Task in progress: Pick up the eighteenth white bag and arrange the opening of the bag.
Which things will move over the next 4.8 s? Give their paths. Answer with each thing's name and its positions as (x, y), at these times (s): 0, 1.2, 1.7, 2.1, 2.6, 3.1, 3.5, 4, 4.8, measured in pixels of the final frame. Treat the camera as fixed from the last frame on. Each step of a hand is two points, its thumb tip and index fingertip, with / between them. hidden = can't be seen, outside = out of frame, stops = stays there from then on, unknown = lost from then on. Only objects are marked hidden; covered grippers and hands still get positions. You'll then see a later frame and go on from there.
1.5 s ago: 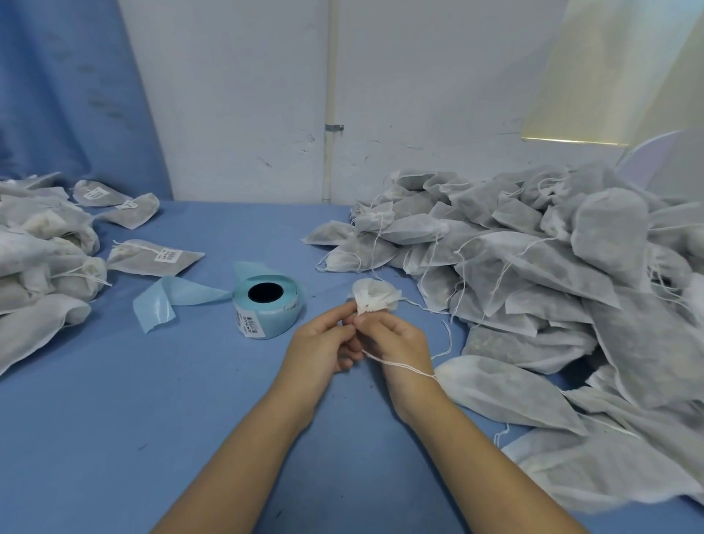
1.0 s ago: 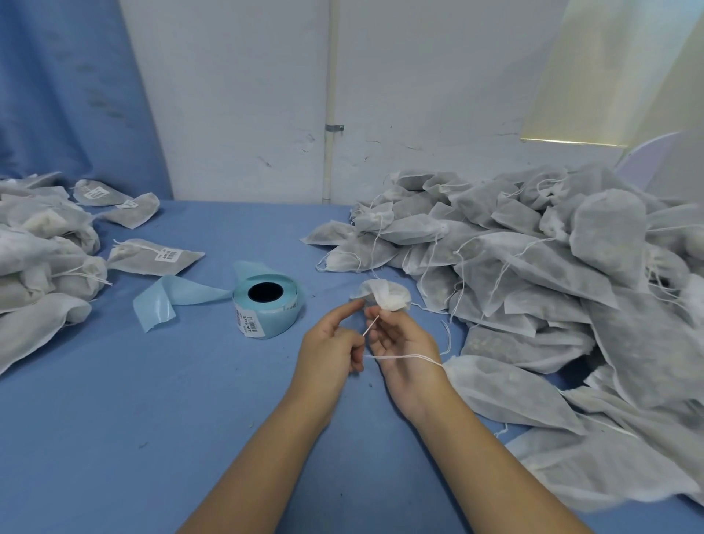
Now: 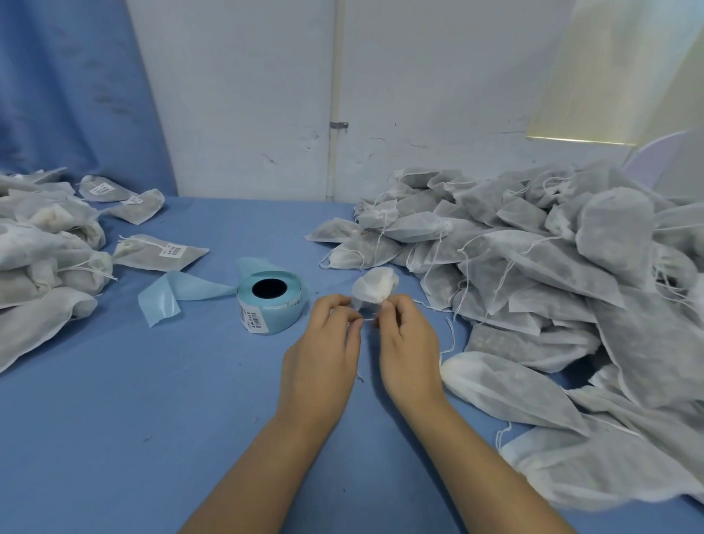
white drawstring bag: (375, 287) (353, 298) (357, 299) (356, 297) (353, 294) (348, 298) (353, 296) (341, 296) (332, 307)
left hand: (354, 317)/(357, 321) (342, 311)/(351, 322) (343, 316)/(355, 321) (345, 309)/(356, 316) (341, 312)/(353, 318) (336, 321)/(353, 307) (351, 346)/(348, 327) (302, 307)/(311, 286) (285, 312)/(298, 277)
right hand: (388, 304)/(379, 324) (358, 311)/(358, 306) (348, 322)/(350, 326) (351, 317)/(353, 324) (364, 308)/(364, 312) (371, 307)/(376, 313) (387, 296)/(392, 307) (363, 307)/(371, 305) (359, 310)/(356, 311)

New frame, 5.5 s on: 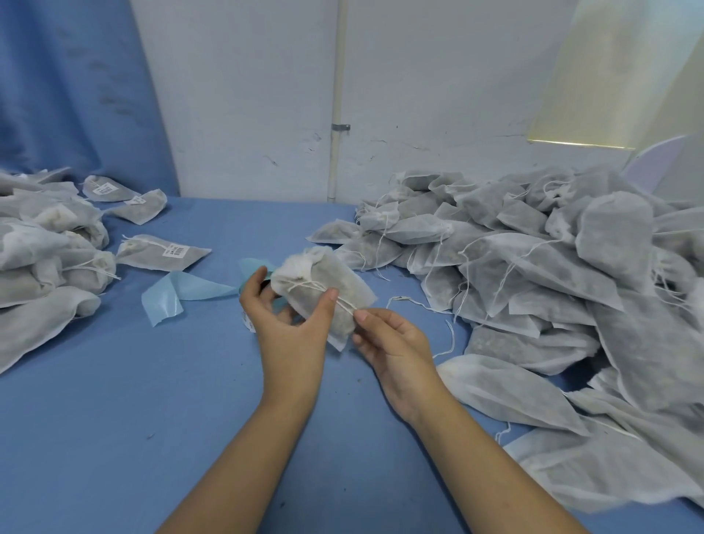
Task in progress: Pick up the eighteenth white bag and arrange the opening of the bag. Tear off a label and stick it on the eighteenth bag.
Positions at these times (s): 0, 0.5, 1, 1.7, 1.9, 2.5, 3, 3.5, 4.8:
white drawstring bag: (322, 293) (276, 302) (264, 340) (267, 342) (270, 344) (285, 347) (287, 348) (294, 346) (295, 350)
blue label roll: (254, 291) (254, 291) (254, 291) (265, 296) (267, 297) (287, 303) (287, 302) (284, 301) (274, 300)
left hand: (329, 290)/(281, 265) (276, 303)/(271, 283) (240, 339)/(255, 327) (243, 342)/(268, 314) (243, 334)/(270, 305) (269, 329)/(296, 297) (269, 330)/(296, 327) (278, 322)/(295, 338) (283, 322)/(305, 335)
right hand: (352, 315)/(353, 314) (341, 328)/(337, 312) (313, 326)/(301, 290) (309, 325)/(308, 316) (328, 312)/(323, 310) (337, 326)/(327, 298) (331, 321)/(327, 286) (318, 323)/(322, 310) (326, 308)/(321, 303)

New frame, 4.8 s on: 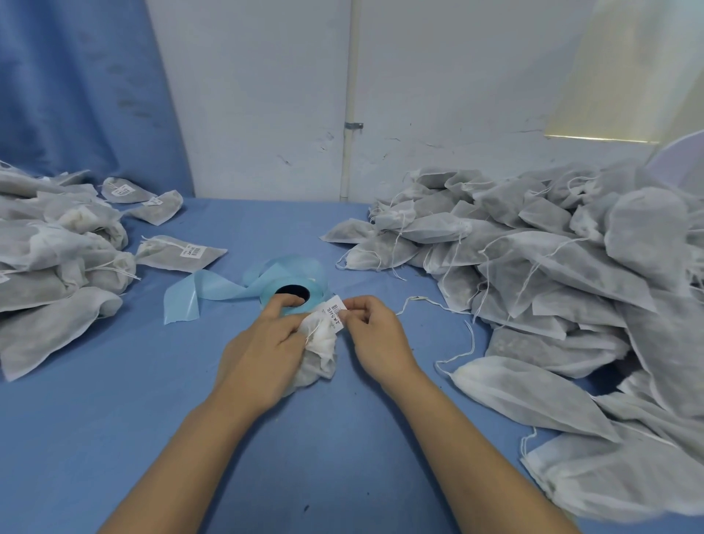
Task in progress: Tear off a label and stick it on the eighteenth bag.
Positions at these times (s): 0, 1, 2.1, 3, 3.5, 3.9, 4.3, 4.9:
white drawstring bag: (313, 351) (290, 351) (300, 361) (308, 360) (308, 360) (303, 364) (302, 354) (281, 351)
white barcode label: (334, 312) (336, 310) (340, 305) (348, 310) (355, 304) (360, 273) (350, 265) (344, 277)
white barcode label: hidden (315, 313) (321, 310) (331, 317) (330, 315) (329, 314) (317, 306) (315, 319)
left hand: (301, 323)/(323, 336) (274, 355)/(305, 330) (286, 365)/(326, 333) (292, 361)/(323, 336) (292, 359)/(318, 346) (287, 367)/(323, 347) (283, 342)/(312, 332) (262, 344)/(293, 307)
right hand: (343, 309)/(339, 303) (335, 312)/(338, 303) (341, 307)/(343, 307) (354, 314)/(349, 317) (365, 310)/(372, 313) (338, 312)/(359, 280) (324, 305)/(351, 266) (313, 318)/(339, 269)

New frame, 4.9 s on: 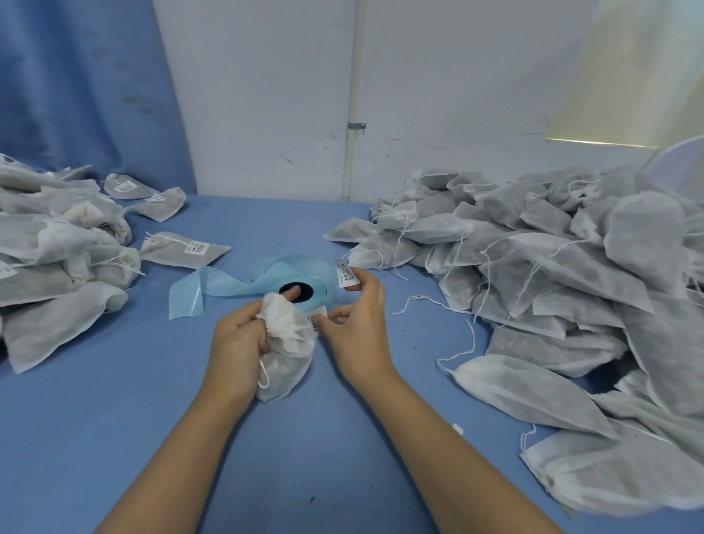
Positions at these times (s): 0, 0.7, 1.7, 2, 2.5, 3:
white drawstring bag: (286, 347) (291, 349) (308, 281) (313, 282) (339, 289) (346, 288)
white barcode label: (348, 275) (360, 277) (350, 297) (342, 312) (343, 322) (354, 310)
left hand: (268, 340)/(298, 304) (270, 338)/(303, 303) (323, 285)/(298, 265) (327, 283)/(301, 269) (348, 280)/(346, 273) (338, 290)/(358, 316)
right hand: (317, 315)/(343, 267) (312, 310)/(357, 269) (339, 311)/(335, 313) (328, 311)/(321, 322) (336, 315)/(354, 285) (355, 294)/(351, 298)

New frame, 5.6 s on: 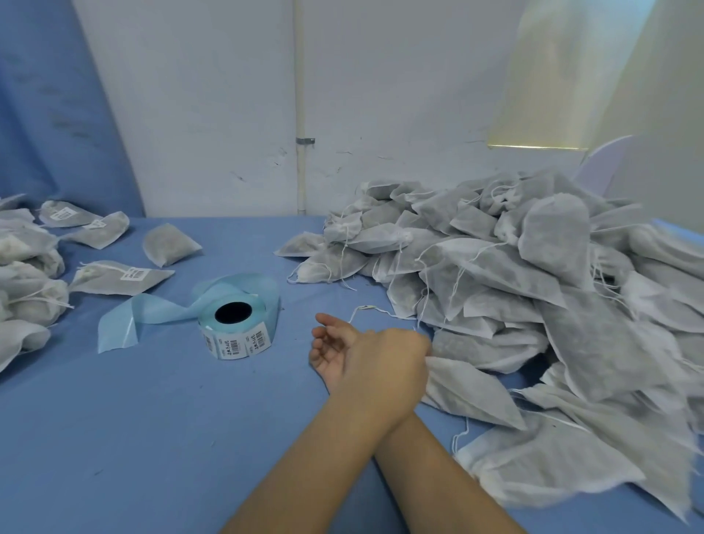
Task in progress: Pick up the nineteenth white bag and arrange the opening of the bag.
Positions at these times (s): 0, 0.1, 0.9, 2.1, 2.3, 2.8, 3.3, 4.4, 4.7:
white drawstring bag: hidden hidden (347, 299) (331, 315) (330, 312) (343, 298) (351, 297) (302, 308) (321, 322)

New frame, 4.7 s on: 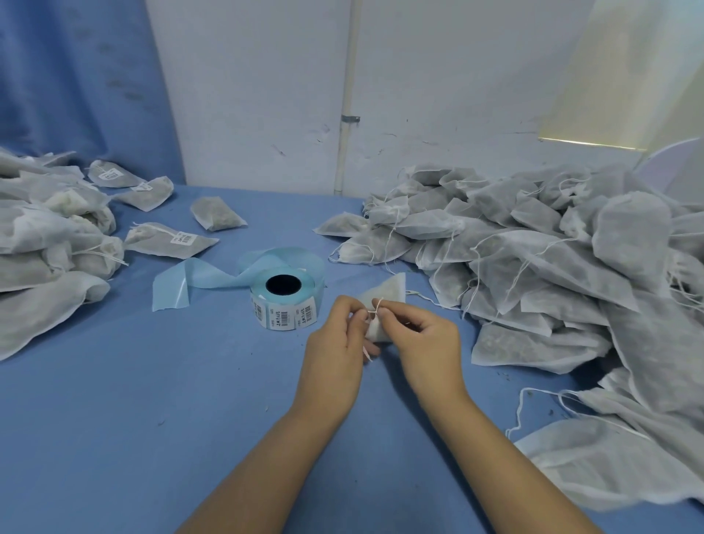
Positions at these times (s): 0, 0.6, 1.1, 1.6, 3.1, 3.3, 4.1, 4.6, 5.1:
white drawstring bag: (383, 302) (379, 309) (384, 302) (379, 305) (372, 315) (371, 315) (372, 315) (366, 315) (364, 317)
left hand: (360, 310)/(369, 324) (349, 307)/(357, 312) (359, 311)/(371, 314) (363, 312)/(372, 317) (374, 320)/(369, 317) (378, 319)/(369, 297) (357, 313)/(360, 317) (323, 302)/(330, 307) (334, 336)/(342, 321)
right hand: (378, 310)/(373, 299) (360, 317)/(350, 317) (360, 319)/(363, 323) (375, 316)/(367, 319) (394, 297)/(386, 299) (394, 296)/(386, 300) (387, 301)/(382, 306) (370, 325)/(368, 317) (377, 312)/(385, 292)

